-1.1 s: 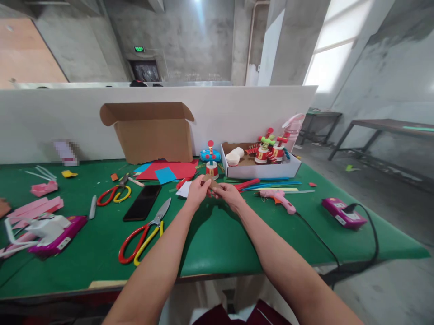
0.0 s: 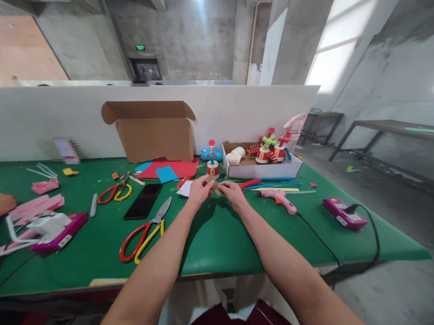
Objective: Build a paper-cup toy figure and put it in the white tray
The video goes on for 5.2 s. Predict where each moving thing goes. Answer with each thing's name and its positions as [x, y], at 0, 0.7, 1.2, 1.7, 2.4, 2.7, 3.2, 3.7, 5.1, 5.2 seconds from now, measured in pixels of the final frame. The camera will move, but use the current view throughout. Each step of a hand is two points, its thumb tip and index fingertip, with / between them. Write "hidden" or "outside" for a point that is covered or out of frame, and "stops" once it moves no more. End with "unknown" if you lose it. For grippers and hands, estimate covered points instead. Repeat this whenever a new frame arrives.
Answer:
small brown cardboard piece: [211, 181] [210, 180] [211, 181] [211, 182] [212, 182] [212, 182] [218, 186] [211, 181] stops

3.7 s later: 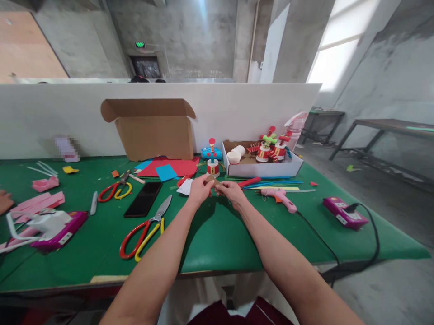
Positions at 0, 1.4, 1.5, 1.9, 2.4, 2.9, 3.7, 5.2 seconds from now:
small brown cardboard piece: [211, 180] [213, 180] [211, 179] [212, 180] [221, 186] [213, 181] stops

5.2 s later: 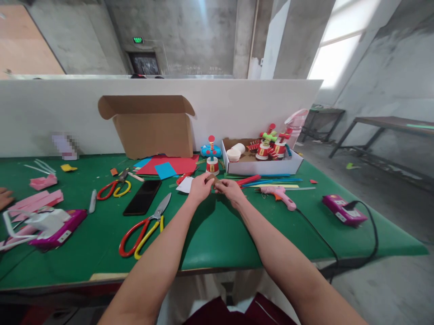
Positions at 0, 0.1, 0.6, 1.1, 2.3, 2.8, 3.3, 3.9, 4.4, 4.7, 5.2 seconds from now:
small brown cardboard piece: [212, 179] [212, 179] [213, 179] [213, 180] [214, 177] [213, 181] [213, 178] [216, 177] [208, 179] [208, 178] [218, 169]
left hand: [212, 179]/[212, 183] [212, 180]/[212, 183] [212, 179]/[212, 183] [213, 180]/[213, 183] [212, 172]/[210, 176] [210, 175]/[210, 177] [211, 174]/[211, 176] [214, 175]/[215, 176] [208, 172]/[208, 171] [210, 175]/[210, 168] [218, 177]/[215, 179]
right hand: [214, 185]/[215, 187] [214, 185]/[215, 188] [213, 185]/[214, 185] [214, 186]/[214, 187] [219, 174]/[213, 179] [216, 174]/[213, 182] [211, 183]/[211, 177] [214, 181]/[212, 174] [216, 182]/[214, 174] [213, 182]/[215, 184] [219, 176]/[221, 178]

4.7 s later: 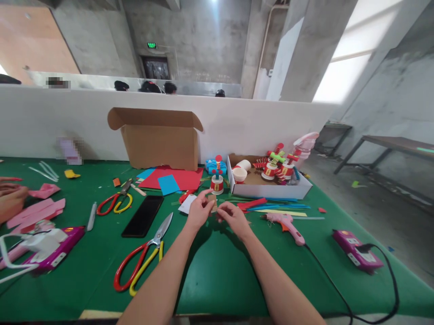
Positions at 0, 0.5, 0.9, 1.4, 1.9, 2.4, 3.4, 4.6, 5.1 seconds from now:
small brown cardboard piece: [212, 203] [223, 195] [224, 195] [222, 193] [219, 212] [219, 210] [219, 209] [224, 213] [220, 210]
left hand: [215, 200]/[214, 191] [223, 204]/[219, 205] [223, 204]/[220, 206] [220, 200]/[217, 204] [216, 201]/[215, 202] [218, 202]/[216, 204] [219, 207]/[218, 208] [220, 206]/[225, 209] [217, 204]/[219, 204]
right hand: [217, 209]/[219, 211] [224, 203]/[226, 205] [225, 204]/[226, 207] [225, 204]/[225, 204] [222, 203]/[220, 206] [218, 209]/[221, 205] [222, 207]/[221, 210] [223, 208]/[222, 212] [219, 211]/[219, 210]

